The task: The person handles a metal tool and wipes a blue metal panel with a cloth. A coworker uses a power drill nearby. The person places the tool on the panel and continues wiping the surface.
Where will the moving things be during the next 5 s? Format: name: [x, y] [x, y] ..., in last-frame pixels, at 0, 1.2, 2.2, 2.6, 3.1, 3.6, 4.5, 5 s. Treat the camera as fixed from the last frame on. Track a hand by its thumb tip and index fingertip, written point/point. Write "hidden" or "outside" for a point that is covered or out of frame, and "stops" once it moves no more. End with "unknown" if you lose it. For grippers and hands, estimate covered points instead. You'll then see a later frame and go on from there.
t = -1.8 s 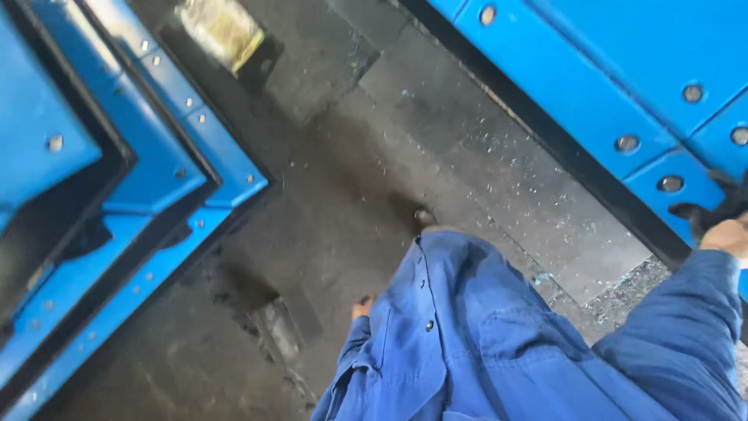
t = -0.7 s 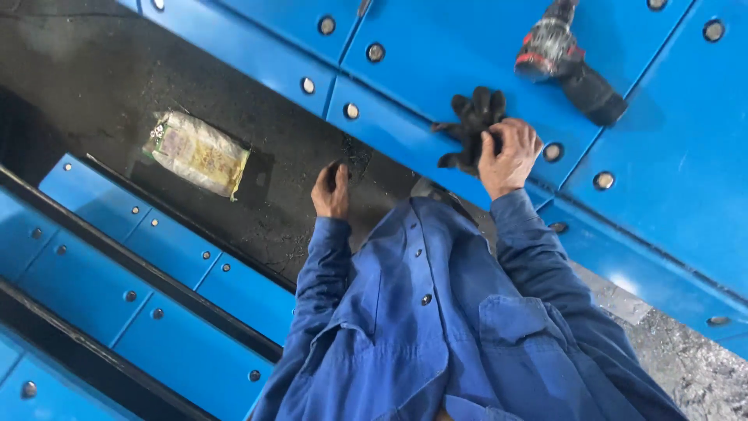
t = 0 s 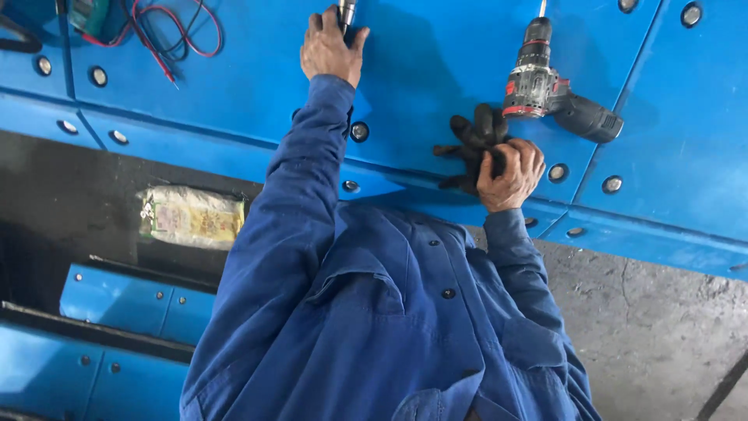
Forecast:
steel tap wrench: [346, 16] [376, 130] [404, 169] [405, 167] [413, 170] [415, 169] [425, 169] [441, 182]
left hand: [360, 31]/[336, 14] [368, 159]/[362, 131] [381, 189]/[382, 157] [383, 188]/[385, 157] [389, 190]/[392, 159] [391, 191]/[396, 162] [401, 192]/[406, 171] [416, 197]/[422, 172]
right hand: [485, 154]/[496, 153] [489, 109]/[484, 78] [500, 138]/[497, 125] [489, 144]/[484, 130] [495, 149]/[489, 135] [474, 154]/[475, 139] [462, 164]/[467, 150] [493, 194]/[498, 179]

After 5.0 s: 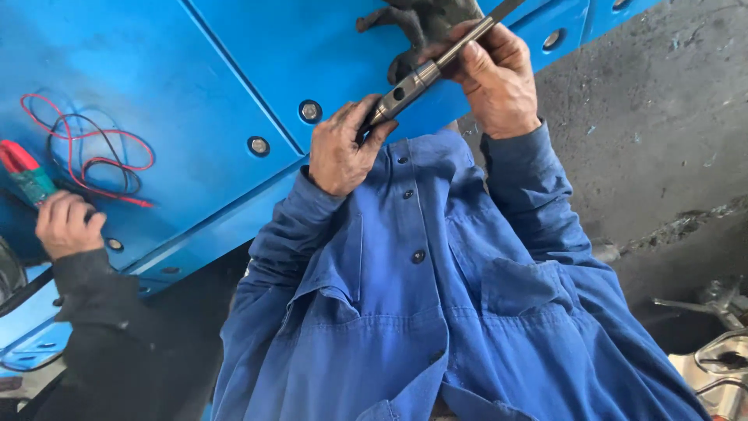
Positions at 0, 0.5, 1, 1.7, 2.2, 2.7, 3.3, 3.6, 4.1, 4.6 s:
steel tap wrench: [401, 94] [418, 94] [407, 95] [405, 93] [401, 93] [397, 94] [399, 97] [399, 98] [395, 92] [400, 87]
left hand: [396, 127]/[381, 97] [404, 124]/[391, 93] [397, 123]/[378, 101] [391, 119]/[372, 97] [388, 120]/[369, 97] [386, 123]/[366, 99] [389, 128]/[368, 105] [390, 131]/[370, 107] [390, 129]/[369, 105] [392, 132]/[376, 95]
right hand: [467, 54]/[459, 32] [495, 56]/[491, 32] [476, 53]/[472, 41] [488, 43]/[479, 35] [486, 44]/[477, 23] [492, 37]/[484, 18] [481, 35]/[478, 25] [487, 30]/[483, 23] [473, 39]/[463, 22] [483, 29]/[480, 11]

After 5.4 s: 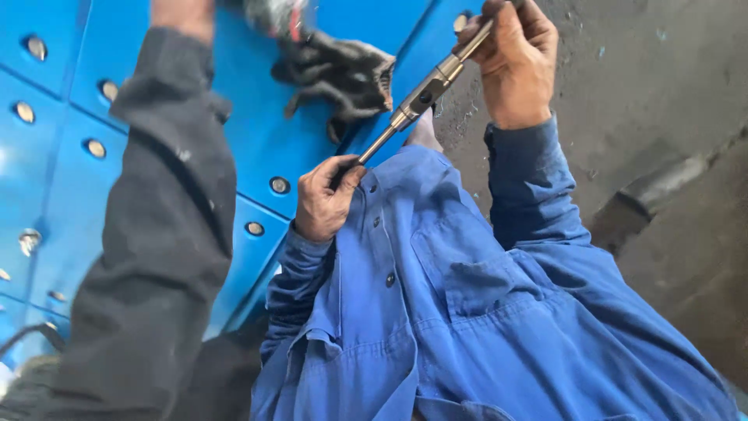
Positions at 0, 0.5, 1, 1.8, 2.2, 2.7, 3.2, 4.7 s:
steel tap wrench: [428, 92] [453, 90] [434, 88] [392, 83] [379, 75] [371, 89] [375, 95] [361, 116]
left hand: [364, 172]/[357, 160] [373, 160]/[377, 159] [370, 166]/[361, 156] [331, 166]/[315, 153] [291, 160]/[288, 142] [283, 156]/[305, 160] [278, 156]/[316, 175] [347, 157]/[319, 136]
right hand: [505, 18]/[493, 8] [540, 27]/[525, 19] [512, 21]/[498, 9] [472, 6]/[455, 0] outside outside/[454, 16] outside/[451, 29] [424, 3]/[406, 49]

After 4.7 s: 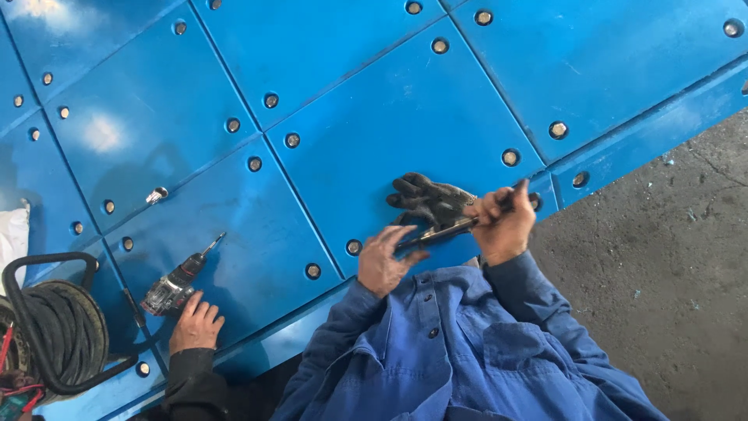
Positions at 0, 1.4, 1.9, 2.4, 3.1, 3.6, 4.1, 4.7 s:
dark work glove: [431, 202] [431, 202] [431, 202] [431, 202] [431, 190] [515, 116] [519, 112] [518, 101]
steel tap wrench: [453, 228] [412, 236] [409, 236] [399, 239] [348, 228] [272, 222] [254, 211] [255, 214]
left hand: [428, 252]/[415, 228] [418, 249]/[408, 241] [415, 247]/[403, 240] [405, 247]/[395, 241] [353, 235]/[342, 228] [281, 221]/[264, 220] [263, 206]/[241, 209] [266, 211]/[246, 214]
right hand: [528, 181]/[506, 200] [447, 203]/[448, 189] [448, 195]/[452, 184] [437, 195]/[438, 182] [419, 219]/[423, 188] [496, 134]/[515, 109] [502, 125]/[522, 102] [505, 115]/[521, 98]

